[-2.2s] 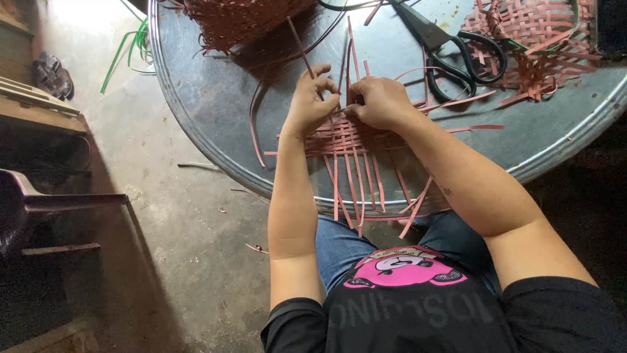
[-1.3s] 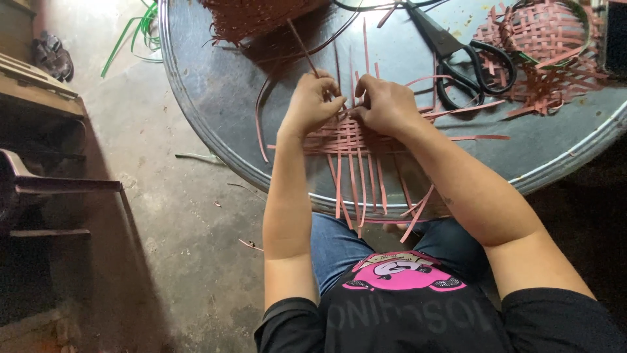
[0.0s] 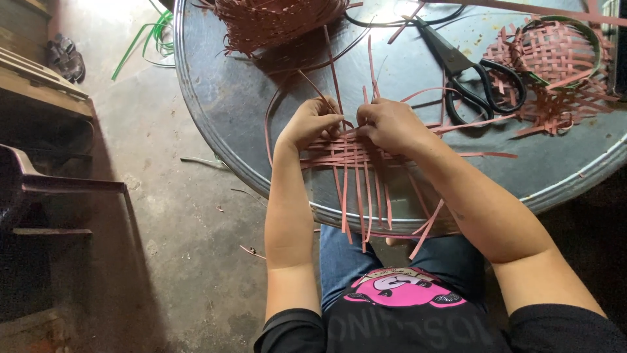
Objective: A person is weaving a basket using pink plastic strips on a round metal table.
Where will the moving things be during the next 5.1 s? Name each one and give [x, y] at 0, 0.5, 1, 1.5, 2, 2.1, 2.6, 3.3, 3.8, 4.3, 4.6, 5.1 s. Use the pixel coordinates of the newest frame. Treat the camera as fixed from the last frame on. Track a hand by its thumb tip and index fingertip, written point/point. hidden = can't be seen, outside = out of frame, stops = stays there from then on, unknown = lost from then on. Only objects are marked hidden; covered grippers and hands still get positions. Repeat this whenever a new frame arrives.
flat pink strip weave (basket base): [353, 150] [352, 151] [353, 150] [355, 152] [357, 154] [357, 153] [358, 152] [365, 147] [367, 146] stops
left hand: [342, 119]/[340, 118] [343, 118]/[341, 118] [342, 119]/[341, 118] [344, 119]/[341, 118] [344, 115]/[341, 116] [344, 115]/[341, 117] [348, 128]/[343, 128] [339, 129]/[337, 110] [353, 141]/[353, 117] [356, 139]/[353, 123] [366, 142]/[355, 123] [371, 144]/[353, 128]
right hand: [359, 129]/[355, 123] [357, 128]/[351, 121] [358, 128]/[351, 126] [364, 125]/[355, 126] [364, 123]/[362, 123] [364, 122]/[363, 123] [361, 120]/[363, 119] [360, 118]/[361, 115] [373, 110]/[367, 108] [379, 152]/[383, 109] [374, 150]/[381, 115] [378, 146]/[384, 124]

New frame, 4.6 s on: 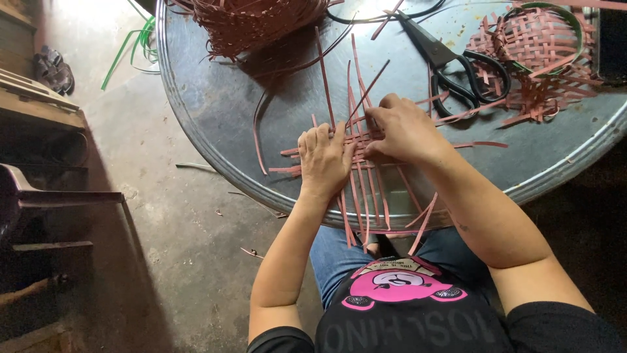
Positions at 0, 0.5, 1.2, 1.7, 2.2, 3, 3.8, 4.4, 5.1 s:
flat pink strip weave (basket base): [357, 147] [358, 146] [354, 146] [348, 152] stops
left hand: [354, 143]/[341, 124] [358, 145]/[340, 129] [360, 146]/[330, 128] [310, 145]/[309, 142] [322, 133]/[318, 138] [323, 133]/[322, 134] [325, 154]/[322, 134] [333, 188]/[320, 136] [335, 188]/[321, 133]
right hand: [362, 150]/[367, 115] [366, 146]/[371, 124] [360, 136]/[369, 124] [346, 152]/[340, 138] [345, 152]/[338, 140] [346, 151]/[337, 143] [343, 161]/[336, 138] [345, 171]/[337, 139] [343, 170]/[337, 139]

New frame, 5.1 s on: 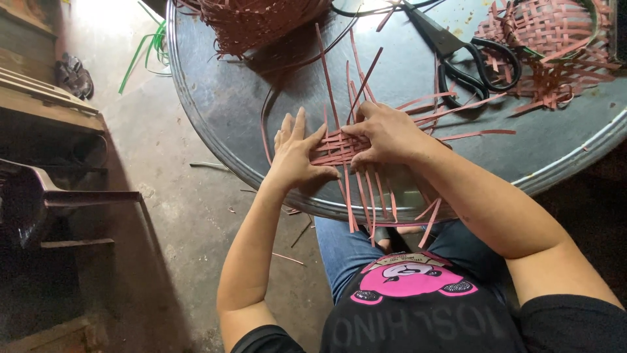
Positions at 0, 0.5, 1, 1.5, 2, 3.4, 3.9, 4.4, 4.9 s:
left hand: [341, 181]/[326, 127] [345, 180]/[336, 124] [343, 171]/[331, 160] [344, 165]/[334, 157] [347, 173]/[333, 158] [346, 184]/[339, 181] [327, 188]/[328, 178] [362, 181]/[347, 170] [360, 183]/[348, 176]
right hand: [348, 163]/[341, 133] [337, 154]/[342, 133] [339, 161]/[339, 147] [343, 158]/[340, 137] [341, 160]/[325, 135] [343, 164]/[334, 138] [342, 161]/[338, 133] [346, 161]/[340, 144] [339, 159]/[334, 151]

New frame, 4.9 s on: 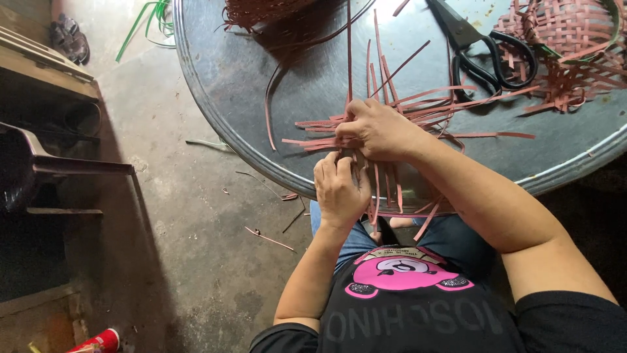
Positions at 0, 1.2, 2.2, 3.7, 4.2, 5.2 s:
left hand: [362, 169]/[350, 161] [364, 174]/[352, 172] [363, 168]/[351, 168] [341, 136]/[342, 115] [341, 136]/[342, 114] [342, 129]/[339, 124]
right hand: [343, 143]/[338, 135] [346, 145]/[344, 137] [354, 155]/[344, 119] [355, 143]/[346, 129] stops

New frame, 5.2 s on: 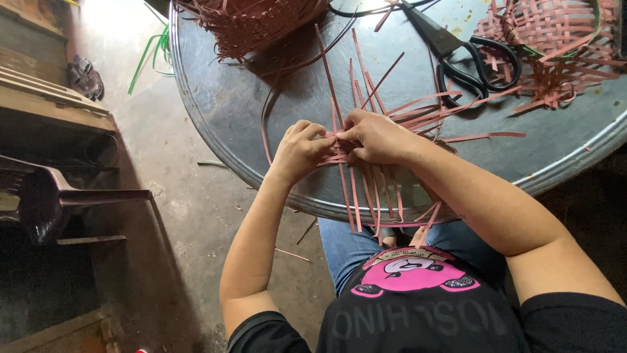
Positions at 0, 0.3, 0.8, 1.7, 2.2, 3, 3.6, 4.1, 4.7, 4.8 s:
left hand: [336, 147]/[332, 143] [335, 147]/[333, 143] [345, 146]/[341, 142] [353, 162]/[338, 132] [358, 169]/[343, 134] [357, 168]/[338, 146] [354, 168]/[337, 154] [355, 170]/[336, 151] [356, 169]/[337, 148] [358, 167]/[340, 144]
right hand: [348, 157]/[342, 148] [348, 159]/[341, 148] [348, 159]/[341, 150] [365, 152]/[358, 131] [366, 166]/[354, 129] [363, 164]/[354, 134] [363, 164]/[355, 142] [362, 163]/[352, 146] [377, 148]/[375, 122] [379, 145]/[374, 121]

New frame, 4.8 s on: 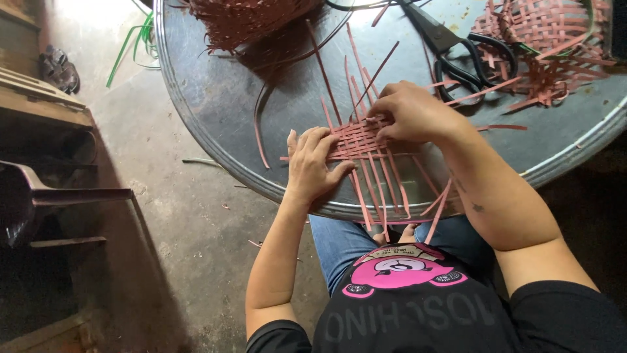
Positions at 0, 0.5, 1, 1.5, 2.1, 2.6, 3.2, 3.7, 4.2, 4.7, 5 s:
flat pink strip weave (basket base): [358, 139] [357, 139] [367, 134] [372, 134] [366, 130] stops
left hand: [356, 163]/[337, 140] [356, 164]/[337, 135] [352, 159]/[337, 130] [359, 157]/[358, 129] [376, 146]/[362, 122] [375, 146]/[364, 119] [375, 147]/[364, 120] [375, 147]/[364, 119] [372, 146]/[365, 120] [373, 146]/[365, 119] [373, 147]/[374, 121]
right hand: [377, 141]/[372, 117] [368, 157]/[362, 123] [433, 40]/[433, 42] [418, 73]/[425, 70] [394, 123]/[390, 116] [393, 139]/[383, 111] [388, 144]/[379, 107] [388, 145]/[377, 108] [382, 145]/[373, 111] [375, 145]/[371, 110] [384, 142]/[376, 110]

